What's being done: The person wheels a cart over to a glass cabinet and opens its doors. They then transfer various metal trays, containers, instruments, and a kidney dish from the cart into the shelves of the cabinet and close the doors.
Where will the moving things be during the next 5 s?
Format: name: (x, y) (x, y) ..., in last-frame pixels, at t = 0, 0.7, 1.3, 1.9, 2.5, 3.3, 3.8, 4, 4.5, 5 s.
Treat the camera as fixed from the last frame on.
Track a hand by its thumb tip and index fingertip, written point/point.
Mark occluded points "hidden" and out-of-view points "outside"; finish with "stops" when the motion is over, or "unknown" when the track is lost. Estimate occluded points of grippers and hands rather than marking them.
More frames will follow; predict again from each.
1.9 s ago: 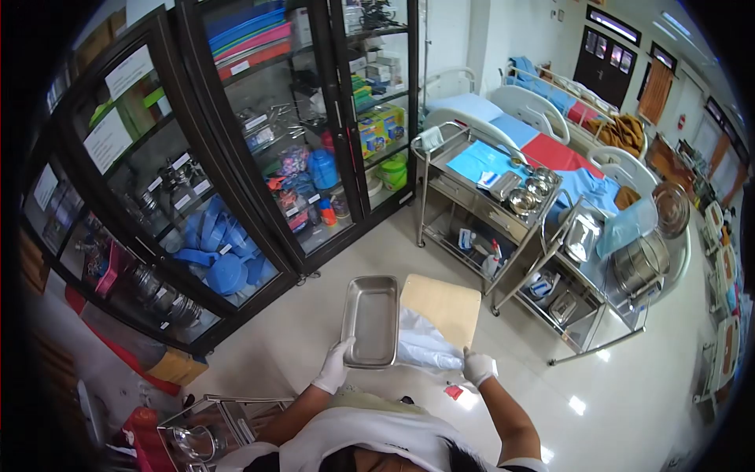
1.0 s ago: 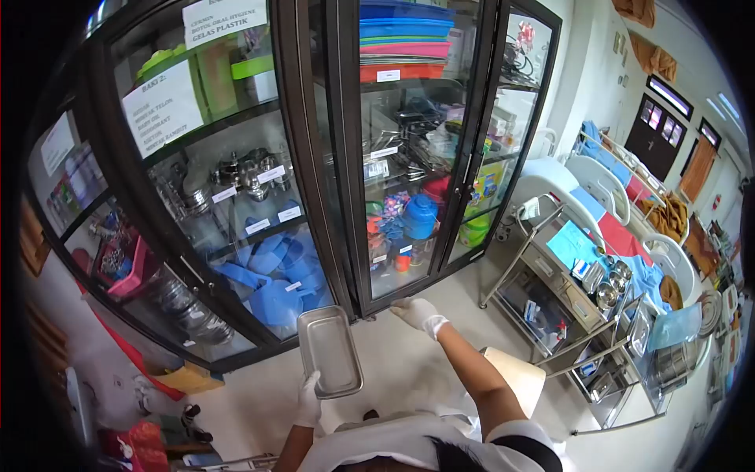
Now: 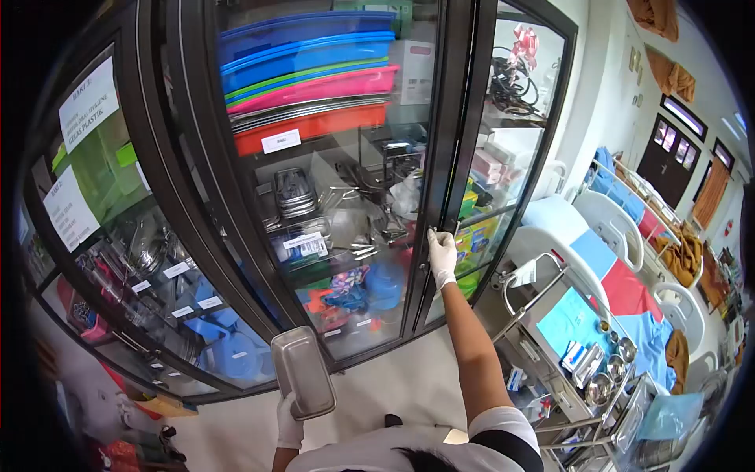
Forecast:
large rectangular steel tray: (303, 373) (295, 400) (251, 436) (212, 468) outside (315, 407) (338, 325) (332, 298) (327, 261) (334, 254)
dark-framed glass cabinet door: (342, 189) (369, 204) (353, 296) (194, 389) (146, 337) (158, 240) stops
left hand: (290, 397)/(296, 389) (281, 423)/(287, 414) (235, 454)/(243, 447) outside outside (289, 422)/(298, 418) (316, 347)/(323, 345) (313, 318)/(320, 313) (315, 282)/(317, 275) (326, 276)/(324, 270)
right hand: (435, 233)/(435, 240) (449, 281)/(444, 287) (414, 426)/(422, 406) outside/(224, 457) (179, 447)/(172, 427) (386, 322)/(387, 314) (344, 229)/(341, 220) (322, 205)/(319, 196) (302, 201)/(302, 189) (300, 193)/(302, 188)

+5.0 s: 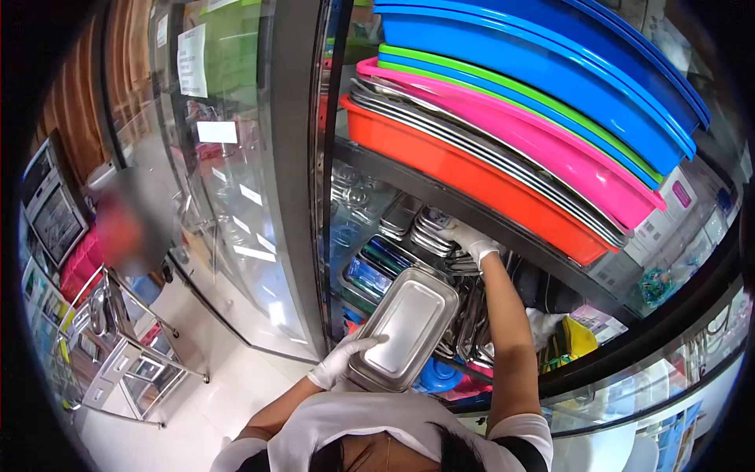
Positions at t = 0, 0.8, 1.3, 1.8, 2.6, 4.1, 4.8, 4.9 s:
large rectangular steel tray: (405, 329) (400, 302) (418, 281) (428, 279) (425, 279) (436, 231) hidden hidden
steel tray of thermometers: (438, 222) (443, 215) (454, 233) (435, 260) (428, 267) (441, 221) hidden hidden
left hand: (372, 343)/(382, 331) (373, 309)/(386, 304) (386, 275)/(406, 277) (392, 267)/(418, 271) (391, 265)/(420, 271) (336, 267)/(375, 265) (290, 303)/(327, 311) (287, 311)/(318, 320)
right hand: (445, 229)/(453, 225) (449, 225)/(463, 203) (463, 263)/(474, 254) (438, 316)/(448, 306) (433, 322)/(438, 310) (444, 234)/(455, 224) (419, 232)/(417, 233) (389, 254)/(387, 257)

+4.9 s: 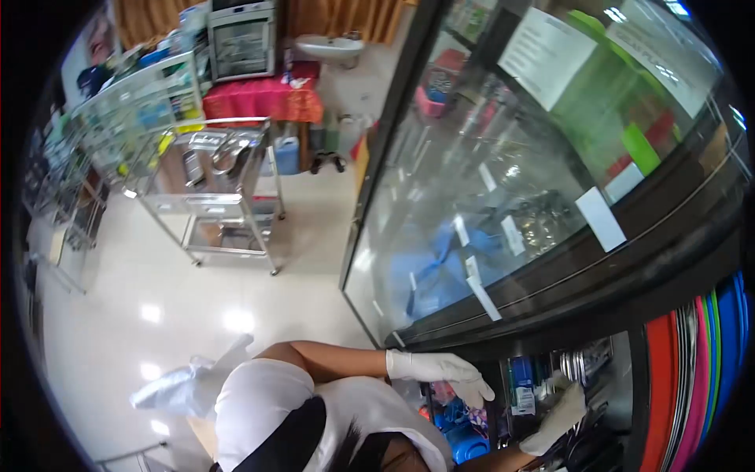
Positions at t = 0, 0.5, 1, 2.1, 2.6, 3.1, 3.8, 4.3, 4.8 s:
small narrow steel tray: (193, 166) (193, 166) (193, 166) (205, 144) (344, 306) (538, 460) (593, 331) (586, 329) (582, 329)
left hand: (475, 371)/(485, 392) (340, 276)/(363, 288) (171, 199)/(191, 196) (181, 207)/(189, 201) (310, 246)/(323, 240) (395, 294)/(409, 293) (377, 300)/(391, 294) (378, 298)/(391, 294) (384, 301)/(399, 298)
right hand: (568, 385)/(560, 380) (397, 331)/(394, 327) (209, 178)/(205, 170) (193, 168)/(196, 166) (335, 339)/(351, 337) outside (572, 339)/(575, 342) (564, 333)/(570, 336) (560, 335)/(567, 337)

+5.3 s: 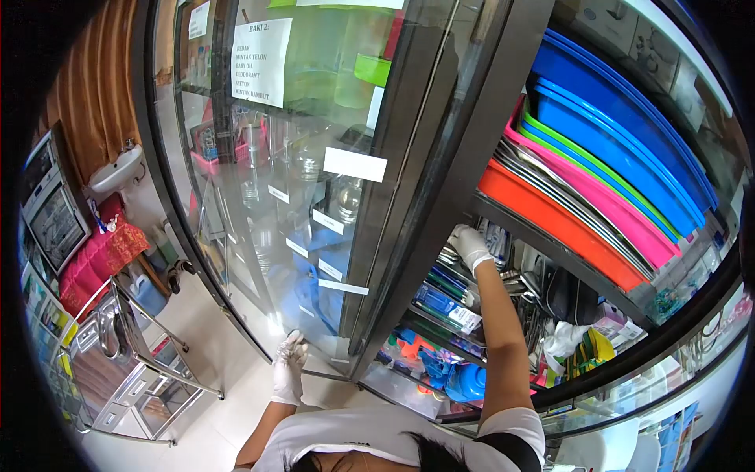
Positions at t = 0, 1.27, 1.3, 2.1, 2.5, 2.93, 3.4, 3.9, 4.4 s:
steel kidney dish: (108, 330) (108, 330) (108, 330) (108, 330) (108, 330) (110, 335) (119, 338) (105, 331) (134, 352)
left hand: (287, 344)/(295, 332) (281, 364)/(285, 352) (280, 365)/(284, 353) (146, 367)/(149, 358) (118, 409)/(119, 399) (98, 419)/(99, 412) (80, 379)/(86, 376) (82, 366)/(90, 362) (112, 350)/(131, 356)
right hand: (443, 240)/(447, 238) (463, 246)/(463, 244) (465, 249)/(464, 251) (203, 344)/(200, 336) (97, 335)/(104, 338) (109, 333)/(122, 329) (120, 337)/(130, 336) (107, 333)/(115, 338) (137, 358)/(150, 364)

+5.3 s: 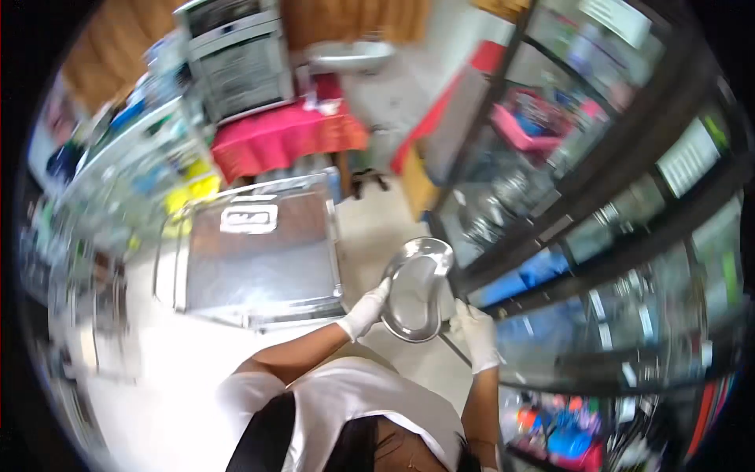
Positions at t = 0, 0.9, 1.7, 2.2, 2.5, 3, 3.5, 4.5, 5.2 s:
steel kidney dish: (416, 288) (239, 276) (239, 275) (236, 275) (232, 275) stops
steel container lid with handle: (249, 218) (242, 218) (249, 221) (253, 219) (249, 218) (228, 220) (213, 296) (199, 300) (260, 245)
narrow steel container base: hidden hidden hidden hidden hidden (213, 213) (213, 213) (237, 214) (327, 286)
left hand: (387, 279)/(395, 285) (220, 283)/(235, 290) (220, 284)/(233, 291) (219, 288)/(228, 293) (216, 287)/(222, 294) (211, 291)/(215, 297) (186, 298)/(209, 284) (167, 299)/(196, 274) (234, 227)/(283, 227)
right hand: (460, 306)/(455, 319) (250, 219)/(256, 211) (246, 225)/(254, 215) (245, 221)/(252, 214) (241, 219)/(249, 212) (218, 219)/(228, 214) (196, 285)/(207, 283) (248, 217)/(258, 210) (330, 272)/(343, 283)

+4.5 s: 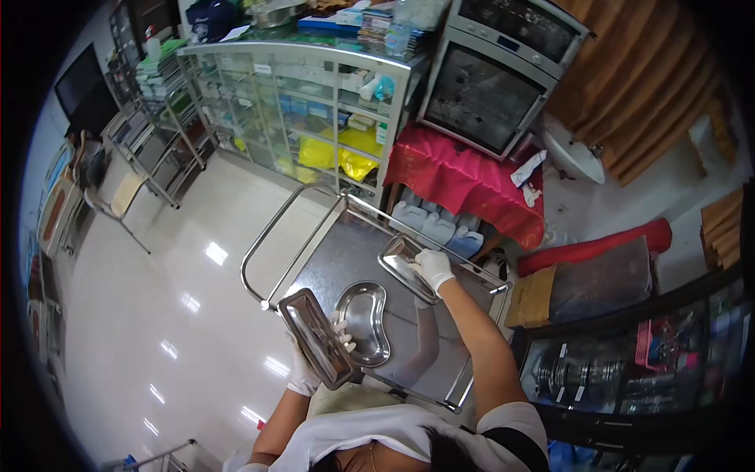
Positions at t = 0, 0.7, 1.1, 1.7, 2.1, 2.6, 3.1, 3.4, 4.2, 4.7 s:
steel container lid with handle: (316, 337) (458, 380) outside outside outside outside outside hidden outside hidden
narrow steel container base: (410, 268) (493, 450) outside hidden hidden hidden hidden hidden hidden hidden
left hand: (284, 330)/(333, 316) (456, 360)/(488, 373) outside outside outside outside outside unknown
right hand: (410, 266)/(423, 266) (487, 420)/(480, 423) outside outside unknown

